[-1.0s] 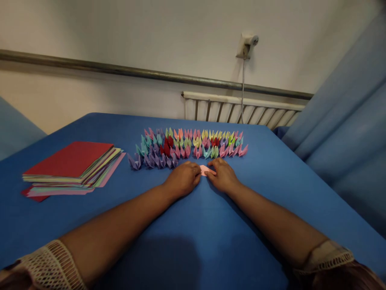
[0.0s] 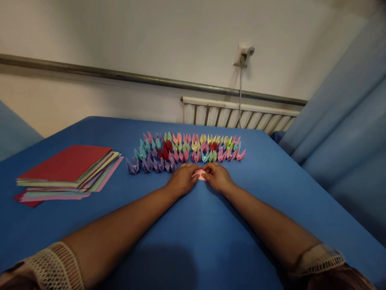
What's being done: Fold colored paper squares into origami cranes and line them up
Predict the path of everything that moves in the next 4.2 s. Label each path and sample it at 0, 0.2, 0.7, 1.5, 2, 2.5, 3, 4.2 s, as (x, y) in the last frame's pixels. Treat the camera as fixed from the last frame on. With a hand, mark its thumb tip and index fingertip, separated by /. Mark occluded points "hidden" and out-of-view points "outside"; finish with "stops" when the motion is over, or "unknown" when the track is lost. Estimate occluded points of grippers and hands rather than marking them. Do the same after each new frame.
left hand: (198, 176)/(203, 171) (198, 176)/(202, 173) (199, 176)/(201, 177) (198, 180)/(201, 180) (201, 180)/(200, 180) (198, 179)/(201, 177) (198, 176)/(199, 177) (202, 171)/(198, 171)
right hand: (204, 175)/(203, 172) (204, 175)/(204, 175) (205, 176)/(203, 176) (204, 180)/(201, 182) (202, 178)/(203, 179) (204, 177)/(202, 179) (205, 174)/(204, 174) (200, 171)/(201, 169)

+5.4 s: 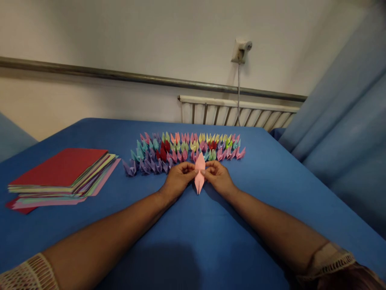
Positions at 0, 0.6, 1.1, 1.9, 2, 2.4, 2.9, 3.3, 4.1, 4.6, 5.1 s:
right hand: (201, 171)/(205, 169) (200, 173)/(200, 170) (203, 174)/(204, 177) (200, 175)/(204, 178) (199, 175)/(203, 178) (202, 171)/(206, 177) (202, 171)/(207, 172) (205, 171)/(203, 170) (205, 172)/(203, 169) (202, 171)/(205, 172) (201, 173)/(206, 171)

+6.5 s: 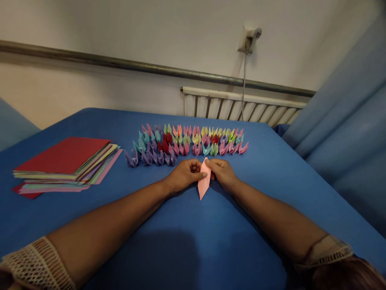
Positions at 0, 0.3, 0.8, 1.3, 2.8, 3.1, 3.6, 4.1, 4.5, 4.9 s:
pink origami paper crane: (204, 177) (204, 178) (204, 167) (205, 166) (203, 166) (202, 162) (202, 159) (202, 164) (201, 167) (199, 169)
left hand: (209, 176)/(202, 173) (209, 175)/(202, 173) (204, 164)/(197, 162) (205, 166)/(204, 167) (199, 166)/(201, 164) (201, 166)/(201, 163) (203, 166)/(198, 159) (203, 161)/(199, 168) (205, 164)/(200, 166) (198, 155)/(198, 161)
right hand: (206, 159)/(210, 174) (205, 160)/(209, 174) (206, 163)/(209, 166) (205, 166)/(205, 167) (205, 163)/(208, 161) (205, 165)/(205, 163) (202, 165)/(207, 160) (203, 164)/(208, 168) (200, 166)/(206, 170) (199, 169)/(205, 171)

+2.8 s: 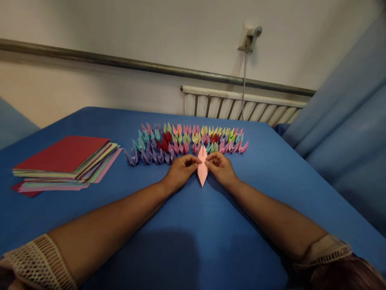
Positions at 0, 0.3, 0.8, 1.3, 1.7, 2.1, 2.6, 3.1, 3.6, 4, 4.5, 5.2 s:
left hand: (198, 165)/(200, 163) (201, 165)/(200, 162) (202, 165)/(198, 158) (203, 160)/(198, 167) (204, 163)/(199, 165) (197, 154)/(197, 160) (202, 160)/(199, 162) (201, 160)/(200, 162) (203, 160)/(198, 163) (205, 161)/(203, 161) (207, 165)/(201, 162) (204, 163)/(199, 165)
right hand: (205, 162)/(208, 161) (205, 164)/(205, 162) (202, 164)/(207, 159) (202, 163)/(208, 166) (200, 165)/(206, 169) (199, 168)/(205, 170) (209, 158)/(205, 162) (205, 161)/(205, 164) (203, 162)/(204, 165) (207, 162)/(207, 163) (204, 165)/(205, 165) (202, 164)/(206, 166)

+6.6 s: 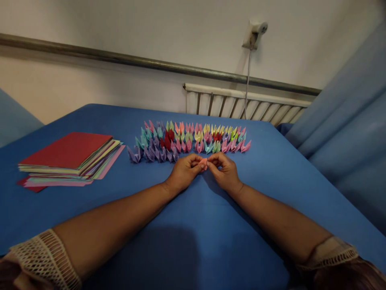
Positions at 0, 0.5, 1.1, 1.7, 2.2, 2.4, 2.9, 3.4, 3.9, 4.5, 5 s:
left hand: (209, 164)/(206, 165) (209, 165)/(206, 165) (209, 163)/(205, 166) (208, 162)/(205, 166) (207, 168)/(206, 172) (207, 171)/(205, 177) (209, 164)/(204, 167) (209, 167)/(202, 171) (210, 163)/(205, 165) (209, 163)/(206, 168) (209, 163)/(207, 169)

